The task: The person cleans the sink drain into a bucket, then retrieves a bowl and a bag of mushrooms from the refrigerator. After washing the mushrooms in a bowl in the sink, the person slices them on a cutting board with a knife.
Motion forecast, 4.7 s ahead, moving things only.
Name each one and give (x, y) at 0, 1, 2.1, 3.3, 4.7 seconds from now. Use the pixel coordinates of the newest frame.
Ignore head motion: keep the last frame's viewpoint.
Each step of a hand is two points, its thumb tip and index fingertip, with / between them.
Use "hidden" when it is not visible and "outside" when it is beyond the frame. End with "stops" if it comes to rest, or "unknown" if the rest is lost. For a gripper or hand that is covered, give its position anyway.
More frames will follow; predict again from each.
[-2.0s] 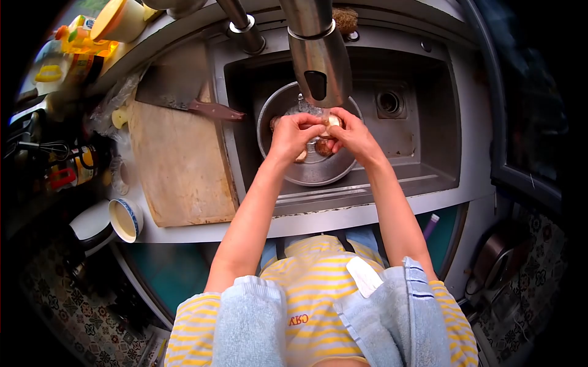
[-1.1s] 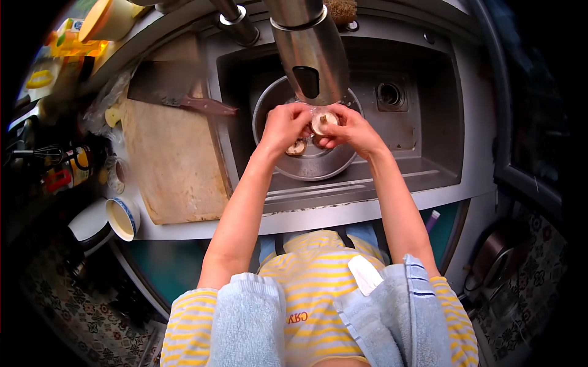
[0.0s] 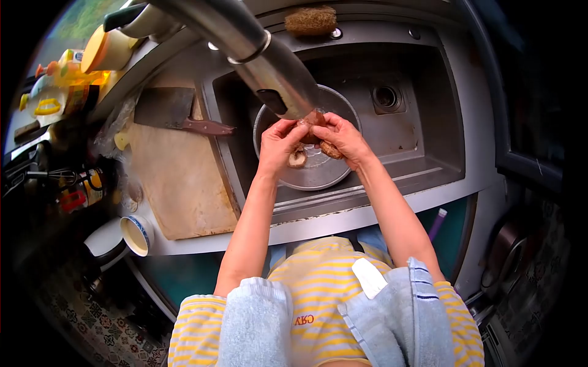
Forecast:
dark brown shiitake mushroom: (312, 125) (322, 124) (322, 125) (322, 123) (329, 138)
large light brown shiitake mushroom: (264, 137) (264, 137) (264, 137) (264, 137) (304, 127)
left hand: (306, 130)/(305, 116) (312, 134)/(309, 125) (310, 126)/(312, 120) (313, 126)/(313, 121) (288, 119)/(300, 124)
right hand: (315, 125)/(312, 121) (319, 134)/(319, 108) (322, 134)/(319, 113) (322, 118)/(320, 108) (321, 121)/(318, 115)

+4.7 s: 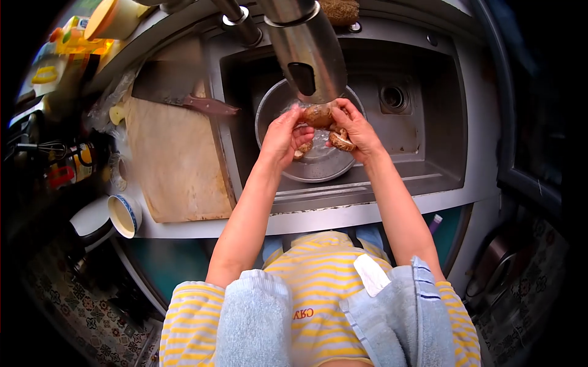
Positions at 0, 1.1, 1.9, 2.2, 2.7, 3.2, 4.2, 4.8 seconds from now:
round shiitake mushroom with white underside: (342, 142) (350, 151) (354, 153) (362, 154) (353, 155) (362, 156) (353, 157) (326, 134)
dark brown shiitake mushroom: (339, 130) (356, 123) (356, 124) (361, 126) (356, 127) (352, 131) (346, 140) hidden
large light brown shiitake mushroom: (317, 116) (335, 123) (335, 118) (339, 122) (335, 124) (339, 126) (326, 132) (308, 106)
left hand: (298, 106)/(309, 113) (316, 120)/(322, 116) (320, 119)/(325, 115) (321, 117)/(329, 116) (320, 119)/(327, 119) (313, 117)/(318, 105) (326, 129)/(320, 119) (283, 100)/(295, 102)
right hand: (333, 111)/(329, 106) (333, 137)/(335, 110) (334, 136)/(334, 103) (339, 138)/(336, 106) (337, 137)/(335, 107) (348, 134)/(336, 108) (335, 117)/(319, 124) (312, 113)/(313, 101)

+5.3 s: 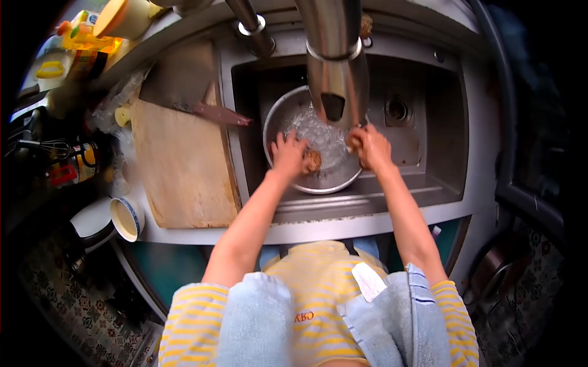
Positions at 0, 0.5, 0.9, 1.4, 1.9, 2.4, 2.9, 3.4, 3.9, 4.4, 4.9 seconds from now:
large light brown shiitake mushroom: (354, 140) (246, 164) (178, 128) (177, 143) stops
small brown shiitake mushroom: (293, 145) (293, 139) (293, 134) (327, 143) (329, 131) (331, 127) (334, 129) (343, 141) (358, 132) (385, 172) (347, 154)
small speckled shiitake mushroom: (312, 161) (316, 159) (319, 158) (326, 154) (333, 151) (340, 148) (340, 148) (340, 148) (340, 148) (344, 146) (328, 132)
shiitake mushroom with crackled cap: (298, 165) (296, 161) (294, 159) (312, 164) hidden hidden hidden hidden (291, 132) stops
left hand: (306, 159)/(305, 139) (326, 164)/(318, 150) (284, 126)/(303, 136) (319, 132)/(326, 142) (312, 132)/(311, 126) (318, 131)/(323, 130) (330, 136)/(330, 129) (331, 141)/(335, 136) (328, 137)/(327, 136) (346, 153)/(346, 144) (325, 135)/(325, 127)
right hand: (352, 142)/(349, 129) (250, 168)/(230, 156) (181, 153)/(163, 137) (331, 130)/(327, 122) (335, 130)/(337, 117) (337, 136)/(338, 120) (342, 135)/(345, 118) (349, 132)/(344, 125) (364, 128)/(359, 122) (381, 152)/(381, 148) (339, 127)/(332, 128)

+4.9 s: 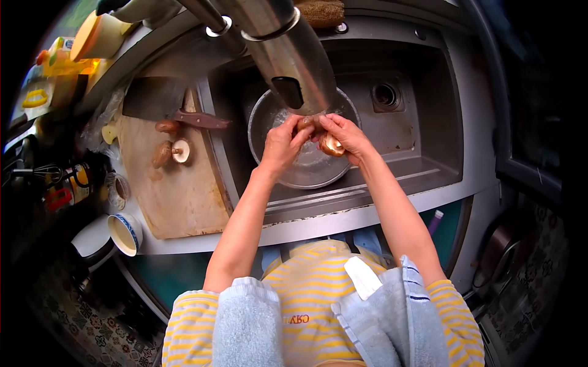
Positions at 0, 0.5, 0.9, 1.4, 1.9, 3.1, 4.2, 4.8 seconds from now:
small brown shiitake mushroom: (332, 145) (330, 146) (336, 148) (332, 149) (337, 152) (332, 160) (333, 166) (340, 161)
small speckled shiitake mushroom: (309, 124) (315, 121) (328, 119) (330, 118) (324, 124) hidden hidden hidden
shiitake mushroom with crackled cap: (269, 129) (269, 129) (269, 129) (269, 129) (269, 129) (317, 135) (321, 134) (324, 131)
left hand: (308, 127)/(307, 120) (299, 122)/(298, 119) (314, 125)/(315, 120) (312, 121)/(314, 117) (317, 129)/(316, 123) (307, 120)/(317, 116) (312, 135)/(310, 129) (311, 131)/(314, 130)
right hand: (321, 118)/(315, 120) (318, 125)/(323, 111) (327, 125)/(332, 104) (326, 125)/(330, 106) (327, 118)/(323, 116) (317, 128)/(316, 122) (321, 139)/(319, 120) (329, 136)/(325, 120)

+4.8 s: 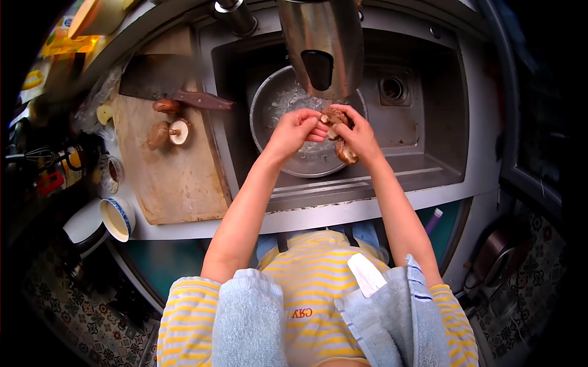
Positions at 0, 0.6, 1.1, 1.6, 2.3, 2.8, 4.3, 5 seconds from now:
small brown shiitake mushroom: (346, 151) (347, 149) (356, 145) (366, 137) (345, 142) (387, 158) (200, 211) (154, 148)
shiitake mushroom with crackled cap: (334, 119) (334, 119) (329, 123) (333, 131) (321, 113) (359, 117) (124, 204) (91, 154)
left hand: (318, 118)/(321, 118) (319, 114)/(319, 117) (320, 116)/(322, 115) (314, 110)/(318, 116) (217, 21)/(203, 10) (208, 57)/(210, 55) (143, 175)/(195, 160) (97, 146)/(101, 126)
right hand: (337, 125)/(333, 108) (332, 125)/(333, 109) (334, 120)/(328, 119) (339, 123)/(330, 131) (330, 121)/(334, 105) (364, 125)/(355, 95) (174, 182)/(166, 158) (180, 118)/(170, 96)

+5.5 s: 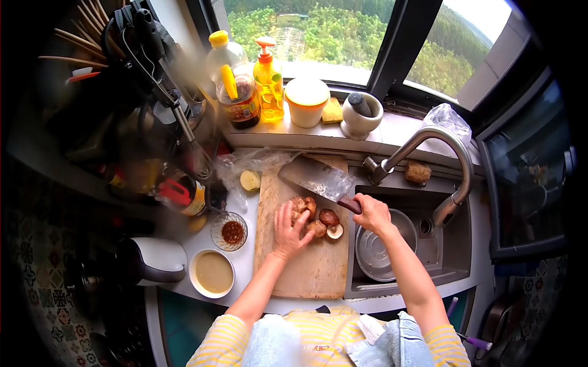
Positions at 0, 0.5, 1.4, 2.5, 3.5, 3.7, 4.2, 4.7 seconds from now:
cleaver with wooden handle: (321, 181) (409, 184) (356, 269) (330, 277) (359, 267) (356, 267) (343, 275) (350, 266)
large light brown shiitake mushroom: (316, 228) (315, 230) (310, 255) (312, 257) (308, 256) (309, 258) (305, 260) (301, 243)
left hand: (314, 233)/(310, 213) (308, 237)/(310, 221) (308, 265)/(308, 251) (309, 272)/(311, 261) (301, 254)/(302, 248) (302, 256)/(302, 249) (300, 266)/(300, 258) (297, 252)/(297, 243)
right hand: (357, 216)/(355, 201) (382, 264)/(389, 250) (371, 300)/(371, 296) (367, 300)/(360, 288) (372, 299)/(372, 290) (371, 299)/(371, 291) (363, 301)/(363, 295) (367, 294)/(367, 290)

